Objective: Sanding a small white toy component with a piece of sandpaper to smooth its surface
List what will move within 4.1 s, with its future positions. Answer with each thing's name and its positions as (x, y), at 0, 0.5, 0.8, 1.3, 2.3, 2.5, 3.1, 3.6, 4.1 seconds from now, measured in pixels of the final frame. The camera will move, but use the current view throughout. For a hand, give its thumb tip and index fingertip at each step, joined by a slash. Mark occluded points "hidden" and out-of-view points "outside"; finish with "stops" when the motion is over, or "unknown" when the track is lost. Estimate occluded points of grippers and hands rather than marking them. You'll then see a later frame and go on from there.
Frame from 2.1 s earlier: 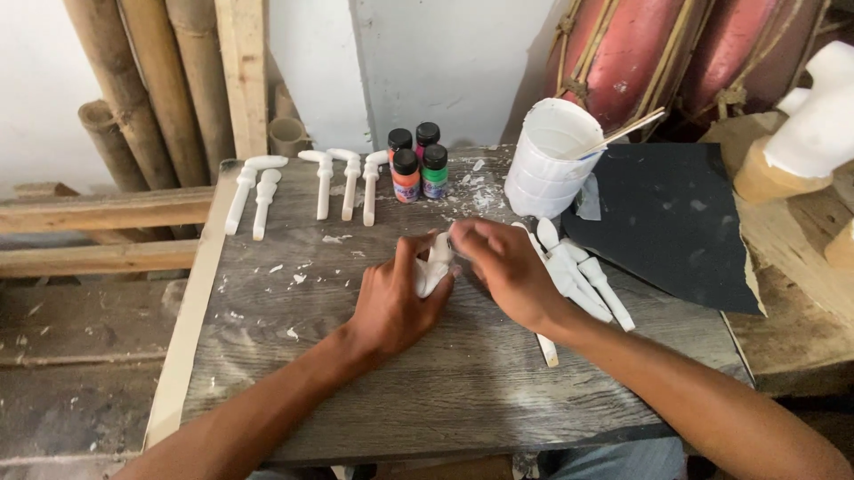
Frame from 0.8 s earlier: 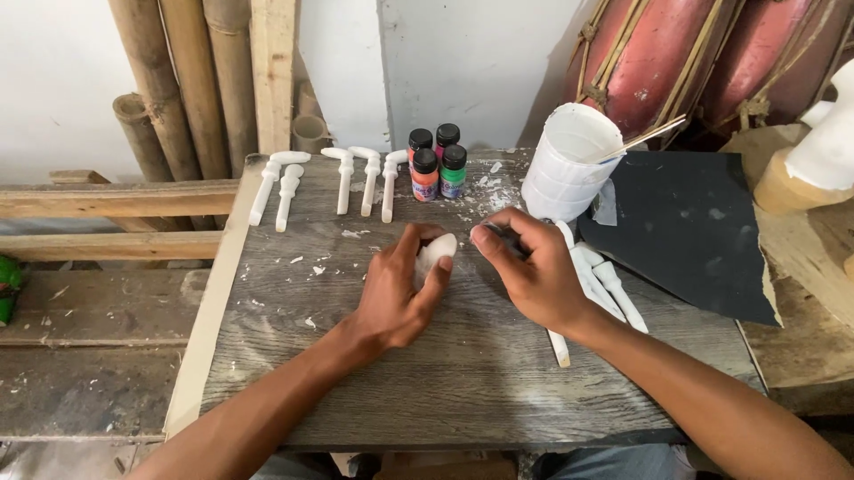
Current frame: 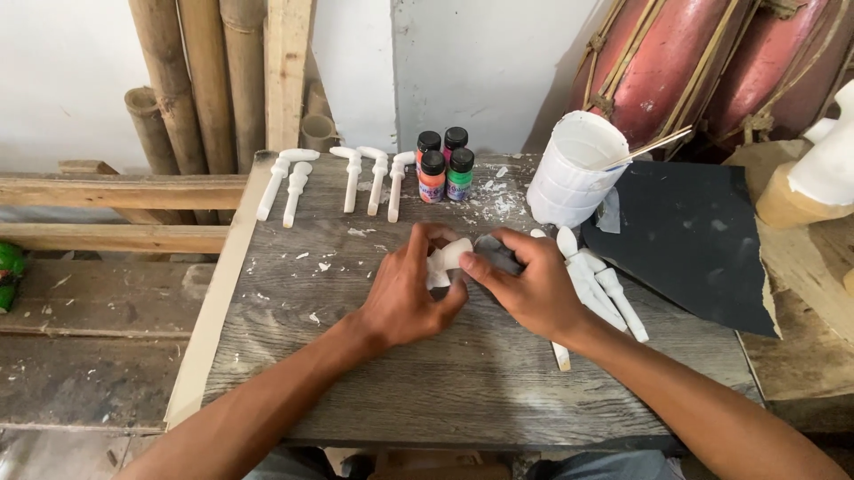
white carved toy figure part: (447, 260) (456, 243) (455, 238) (459, 257) (462, 264) (458, 261) stops
small folded gray sandpaper piece: (495, 252) (515, 230) (529, 227) (494, 256) (480, 250) (490, 259) (478, 257) (506, 243) (488, 250)
left hand: (459, 278)/(451, 236) (455, 265)/(458, 224) (468, 253)/(455, 220) (470, 278)/(460, 240) (460, 287)/(461, 240) (459, 283)/(458, 239) (460, 282)/(461, 244) stops
right hand: (465, 260)/(484, 276) (483, 233)/(509, 258) (501, 219)/(500, 215) (478, 253)/(477, 227) (486, 239)/(488, 240) (470, 250)/(474, 233) (471, 249)/(472, 234) (482, 240)/(474, 238) (475, 250)/(474, 238)

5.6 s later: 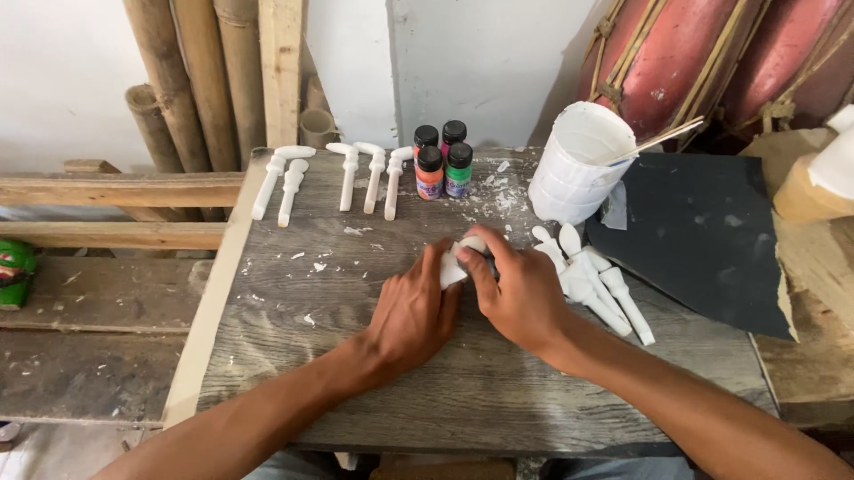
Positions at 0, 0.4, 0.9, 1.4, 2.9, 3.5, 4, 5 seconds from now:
white carved toy figure part: (454, 264) (457, 265) (452, 265) (458, 266) (447, 240) (443, 250) (446, 243) (460, 266)
small folded gray sandpaper piece: (488, 263) (472, 250) (473, 251) (474, 252) (508, 247) (511, 251) (485, 239) (477, 250)
left hand: (457, 287)/(455, 244) (456, 284)/(456, 245) (456, 285)/(455, 246) (461, 284)/(458, 247) (447, 237)/(462, 251) (456, 250)/(450, 262) (454, 257)/(445, 240) (458, 279)/(454, 264)
right hand: (463, 253)/(465, 238) (477, 241)/(472, 243) (471, 246)/(464, 240) (481, 239)/(472, 248) (483, 232)/(478, 243) (484, 232)/(480, 248) (501, 226)/(488, 258) (484, 239)/(485, 272)

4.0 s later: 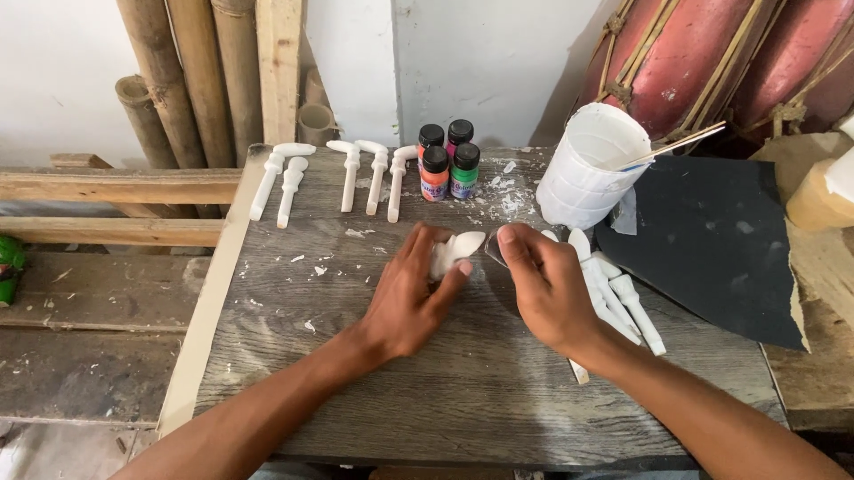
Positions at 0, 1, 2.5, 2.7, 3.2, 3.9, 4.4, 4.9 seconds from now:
white carved toy figure part: (454, 251) (468, 274) (463, 270) (458, 262) (459, 264) stops
small folded gray sandpaper piece: (495, 247) (487, 258) hidden (494, 261) (496, 267) (496, 266) (495, 266) (489, 249)
left hand: (463, 265)/(452, 246) (465, 287)/(463, 272) (478, 275)/(462, 264) (463, 269)/(454, 259) (457, 276)/(457, 262) (469, 278)/(453, 264) (473, 278)/(456, 267) (476, 280)/(457, 264)
right hand: (512, 233)/(498, 266) (494, 247)/(494, 280) (482, 249)/(472, 242) (470, 255)/(469, 225) (470, 260)/(481, 240) (484, 248)/(483, 239) (472, 259)/(491, 244) (479, 251)/(490, 246)

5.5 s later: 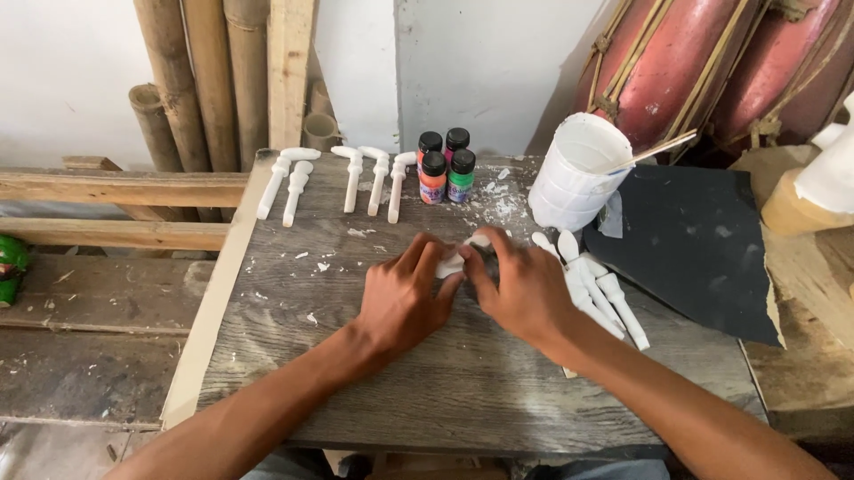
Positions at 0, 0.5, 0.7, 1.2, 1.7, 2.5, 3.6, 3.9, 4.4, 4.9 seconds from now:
white carved toy figure part: (451, 263) (458, 263) (461, 260) (459, 261) (460, 257) (454, 256) (463, 247) (461, 249) (459, 257) (454, 261)
small folded gray sandpaper piece: (486, 257) hidden hidden hidden (492, 241) (509, 257) (486, 254) (479, 253) (483, 246) (504, 259)
left hand: (463, 271)/(450, 258) (468, 279)/(453, 259) (469, 275)/(453, 257) (468, 279)/(452, 254) (466, 276)/(462, 245) (462, 269)/(462, 248) (453, 259)/(461, 225) (438, 240)/(468, 227) (470, 269)/(474, 239) (467, 270)/(465, 244)
right hand: (463, 258)/(475, 240) (475, 247)/(483, 246) (491, 236)/(491, 252) (489, 239)/(486, 269) (506, 228)/(501, 266) (484, 247)/(482, 273) (506, 218)/(496, 256) (483, 237)/(473, 277) (487, 231)/(498, 276) (475, 248)/(470, 274)

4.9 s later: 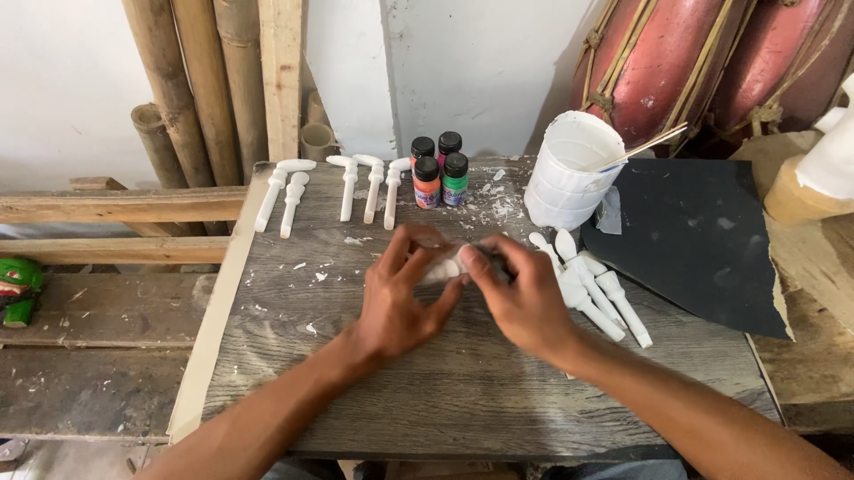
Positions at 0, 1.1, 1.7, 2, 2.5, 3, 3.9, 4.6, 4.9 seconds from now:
small folded gray sandpaper piece: (495, 263) (490, 270) (471, 253) (471, 254) (472, 254) (489, 271) hidden hidden hidden
left hand: (459, 275)/(456, 249) (456, 276)/(454, 253) (462, 273)/(453, 254) (462, 271)/(451, 256) (454, 274)/(454, 257) (452, 272)/(454, 260) (436, 272)/(459, 232) (434, 267)/(451, 231) (434, 267)/(451, 229)
right hand: (465, 253)/(462, 279) (462, 261)/(459, 277) (482, 249)/(474, 277) (466, 254)/(471, 274) (481, 246)/(477, 277) (464, 261)/(459, 275) (482, 250)/(476, 280) (475, 250)/(463, 261) (473, 251)/(463, 271)

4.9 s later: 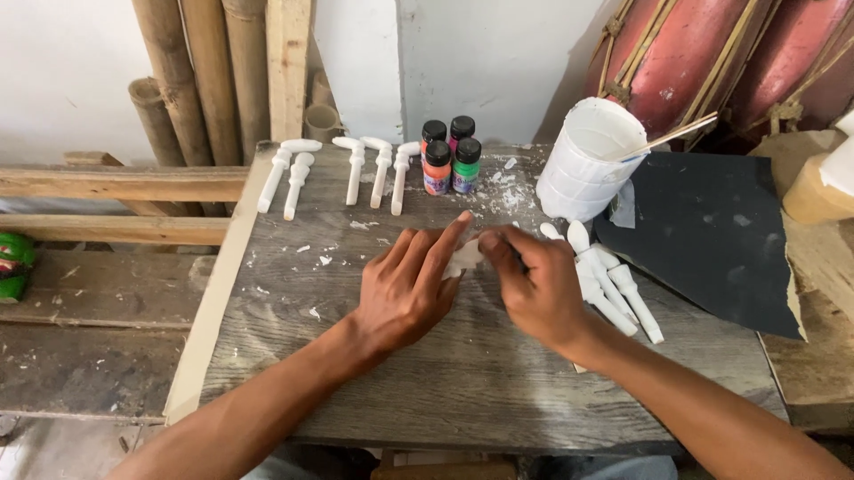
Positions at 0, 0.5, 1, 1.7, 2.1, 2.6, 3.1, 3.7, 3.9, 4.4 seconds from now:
white carved toy figure part: (464, 257) (463, 266) (456, 249) (453, 296) (460, 286) (465, 250) (464, 262) (454, 264) (451, 256) (451, 250)
small folded gray sandpaper piece: hidden hidden (529, 247) (504, 275) (499, 280) (498, 237) (490, 248) (511, 261) (509, 253) (505, 256)
left hand: (447, 254)/(468, 214) (458, 264)/(470, 220) (464, 260)/(462, 231) (457, 262)/(490, 269) (473, 293)/(486, 270) (462, 269)/(475, 244) (452, 250)/(476, 262) (466, 256)/(458, 278) (447, 259)/(456, 266) (443, 250)/(461, 255)
right hand: (488, 239)/(476, 260) (491, 242)/(490, 275) (512, 233)/(493, 241) (477, 264)/(467, 239) (474, 269)/(461, 262) (511, 228)/(488, 229) (496, 241)/(480, 238) (492, 246)/(481, 248) (492, 246)/(482, 244) (488, 246)/(483, 254)

